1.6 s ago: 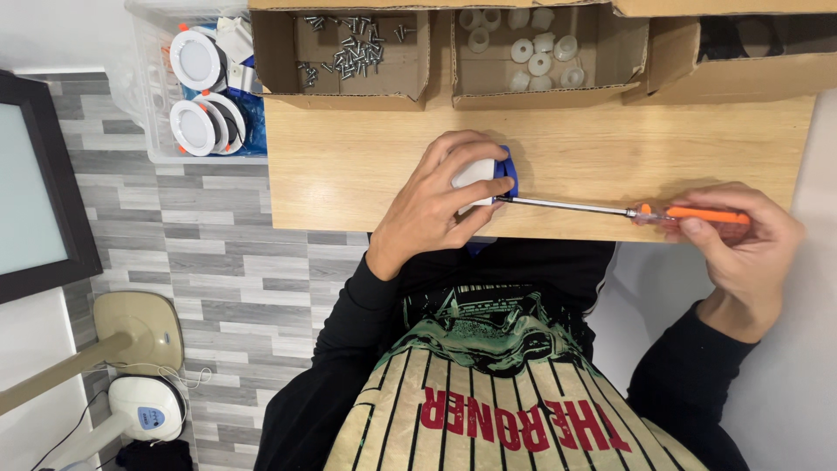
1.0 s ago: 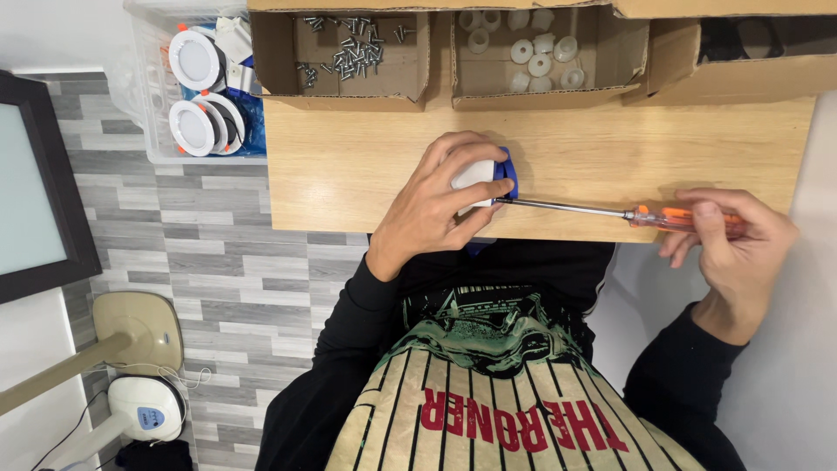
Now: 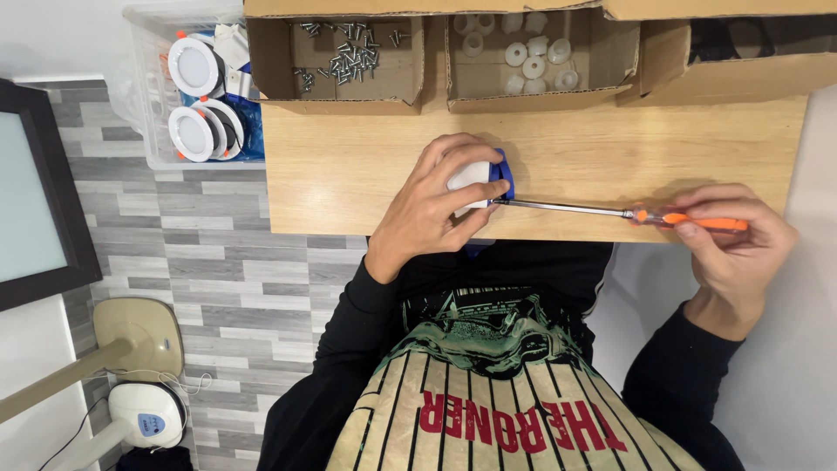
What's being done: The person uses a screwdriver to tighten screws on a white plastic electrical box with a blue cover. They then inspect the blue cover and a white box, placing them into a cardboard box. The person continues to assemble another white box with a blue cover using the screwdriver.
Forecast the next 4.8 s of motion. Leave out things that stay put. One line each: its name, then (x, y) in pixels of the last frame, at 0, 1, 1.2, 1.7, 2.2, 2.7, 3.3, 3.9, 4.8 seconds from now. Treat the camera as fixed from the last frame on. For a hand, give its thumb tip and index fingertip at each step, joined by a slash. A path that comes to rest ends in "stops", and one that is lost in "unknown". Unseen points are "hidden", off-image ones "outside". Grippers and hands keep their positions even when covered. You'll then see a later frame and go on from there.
right hand: (676, 221)/(692, 213) (669, 227)/(691, 209) (690, 204)/(680, 203) (674, 227)/(700, 213) (683, 208)/(688, 199) (660, 232)/(687, 196) (668, 228)/(693, 212) (674, 213)/(686, 200) (669, 227)/(681, 212)

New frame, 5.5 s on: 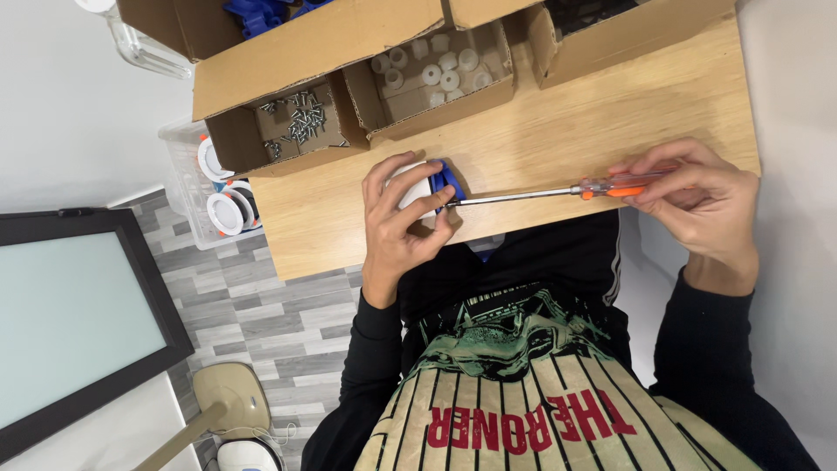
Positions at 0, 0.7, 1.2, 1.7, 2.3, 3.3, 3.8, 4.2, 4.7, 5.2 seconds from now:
orange-handled screwdriver: (577, 190) (586, 192) (601, 204) (599, 132) (571, 125) (540, 135) (534, 135) (537, 140) (531, 133) (531, 133)
blue socket cover with hinged lid: (447, 182) (440, 189) (442, 192) (443, 193) (437, 194) (428, 197) (416, 225) (422, 264) (444, 244) (503, 79)
white plastic electrical box: (417, 196) (418, 200) (425, 209) (406, 199) (406, 203) (414, 192) (437, 216) (432, 200) stops
small metal screw: (445, 205) (435, 211) (435, 210) (439, 211) (275, 138) hidden hidden hidden hidden hidden
thin black gasket: hidden hidden hidden hidden hidden hidden hidden hidden (455, 208) (586, 57)
left hand: (444, 204)/(452, 197) (440, 209)/(440, 209) (439, 205)/(437, 206) (444, 207)/(440, 210) (274, 137)/(266, 153) (459, 224)/(422, 165) (442, 235)/(429, 191) (444, 283)/(424, 241) (469, 283)/(451, 221) (530, 174)/(495, 51)
right hand: (629, 199)/(637, 200) (634, 202)/(647, 203) (648, 217)/(668, 221) (643, 147)/(666, 153) (609, 138)/(631, 130) (575, 150)/(580, 132) (567, 150)/(573, 133) (563, 148)/(569, 135) (477, 187)/(463, 179) (642, 23)/(627, 30)

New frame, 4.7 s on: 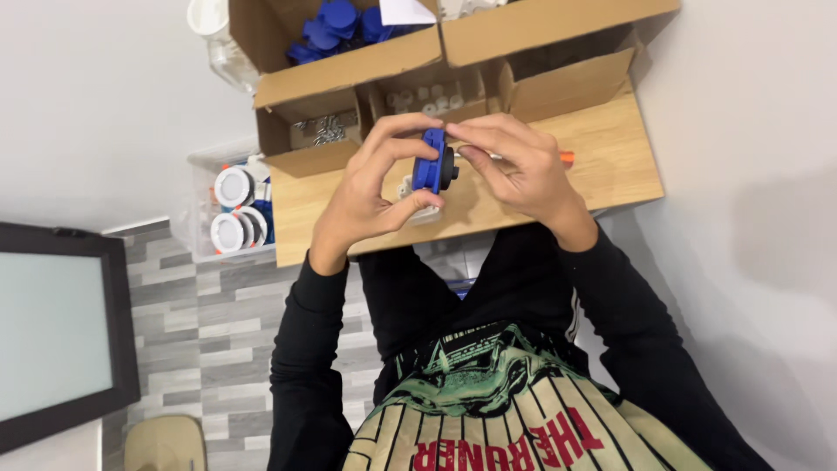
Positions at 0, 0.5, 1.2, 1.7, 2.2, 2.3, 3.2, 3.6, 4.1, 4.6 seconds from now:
orange-handled screwdriver: (497, 154) (497, 154) (497, 154) (498, 149) (494, 158) (494, 157) (442, 32) (453, 1) (458, 8) (435, 3)
blue socket cover with hinged lid: (434, 161) (473, 33) (182, 64) (62, 100) (5, 119) (5, 109) outside outside outside outside
thin black gasket: (443, 141) (521, 56) hidden hidden hidden hidden hidden hidden hidden hidden
left hand: (449, 202)/(440, 152) (487, 97)/(470, 25) (149, 169)/outside (23, 162)/(68, 80) outside outside outside outside outside outside
right hand: (459, 147)/(450, 136) (548, 40)/(540, 43) (635, 35)/(618, 39) (506, 139)/(509, 130) (482, 160)/(483, 148) (487, 160)/(485, 149) outside outside outside/(410, 6) outside/(369, 10)

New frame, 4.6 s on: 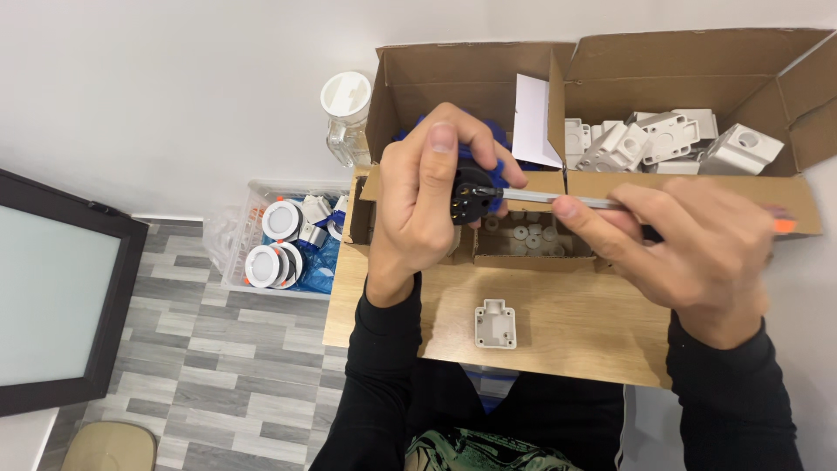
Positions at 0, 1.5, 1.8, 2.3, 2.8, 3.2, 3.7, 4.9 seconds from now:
orange-handled screwdriver: (612, 204) (621, 205) (602, 208) (606, 205) (619, 214) (603, 217) (593, 213) (611, 217)
left hand: (445, 128)/(487, 166) (464, 124)/(496, 159) (470, 141)/(498, 164) (474, 139)/(500, 161) (447, 135)/(479, 154) (474, 141)/(499, 166) (470, 131)/(495, 164) (447, 141)/(480, 155)
right hand: (604, 190)/(552, 202) (597, 203)/(553, 193) (626, 190)/(552, 203) (638, 190)/(554, 195) (624, 190)/(560, 205) (627, 192)/(546, 213) (625, 192)/(538, 206) (640, 192)/(560, 208)

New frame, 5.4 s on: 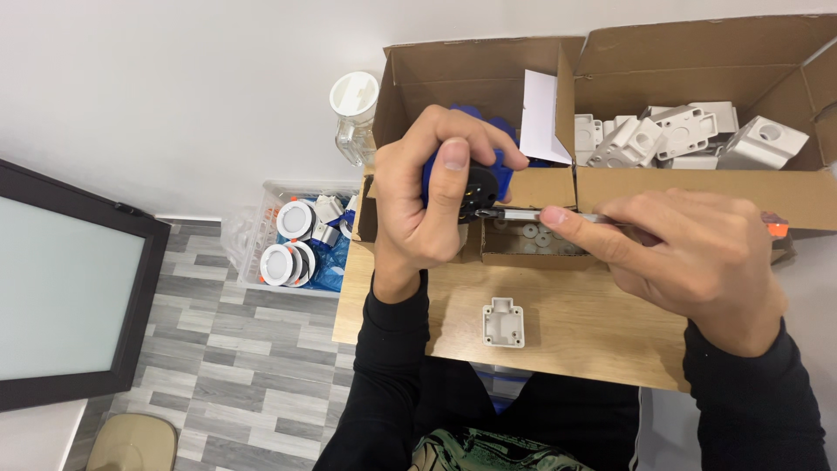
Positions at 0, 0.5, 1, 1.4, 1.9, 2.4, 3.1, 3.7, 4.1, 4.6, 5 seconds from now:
orange-handled screwdriver: (599, 218) (605, 212) (592, 213) (615, 186) (753, 139) (738, 146) (668, 213) (640, 223) (734, 208) (741, 139) (740, 141)
blue socket cover with hinged lid: (476, 183) (485, 178) (484, 173) (466, 159) (377, 95) (382, 69) (562, 147) (576, 179) (575, 197) (572, 204) (570, 204)
left hand: (457, 143)/(487, 159) (468, 129)/(496, 155) (452, 129)/(490, 154) (447, 122)/(472, 128) (393, 84)/(367, 66) (405, 82)/(379, 44) (539, 112)/(604, 105) (565, 125)/(620, 139) (571, 135)/(628, 179) (576, 132)/(614, 207) (574, 133)/(612, 205)
right hand: (594, 198)/(548, 214) (588, 212)/(551, 208) (614, 198)/(544, 203) (602, 184)/(581, 175) (763, 142)/(769, 118) (745, 147)/(750, 122) (590, 221)/(642, 137) (569, 226)/(601, 154) (684, 200)/(631, 201) (712, 125)/(653, 182) (707, 130)/(650, 180)

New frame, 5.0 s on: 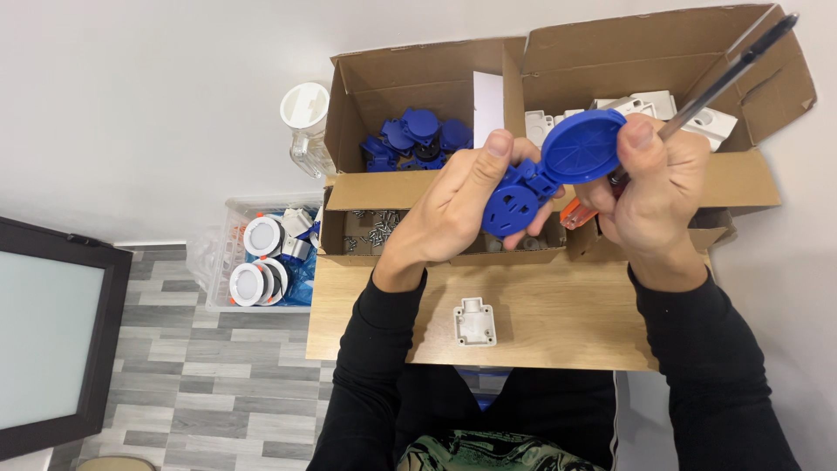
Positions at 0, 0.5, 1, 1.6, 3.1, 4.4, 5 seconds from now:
orange-handled screwdriver: (667, 131) (665, 135) (649, 162) (623, 212) (599, 213) (591, 213) (587, 214)
blue socket cover with hinged lid: (517, 203) (516, 201) (510, 198) (520, 198) (510, 189) stops
left hand: (505, 135)/(555, 201) (506, 137)/(554, 195) (497, 135)/(554, 178) (490, 157)/(553, 157) (492, 163)/(551, 151) stops
right hand: (636, 122)/(593, 173) (636, 127)/(607, 175) (582, 217)/(565, 152) (509, 246)/(562, 147) (499, 223)/(550, 145) (498, 216)/(545, 141) (500, 221)/(544, 141)

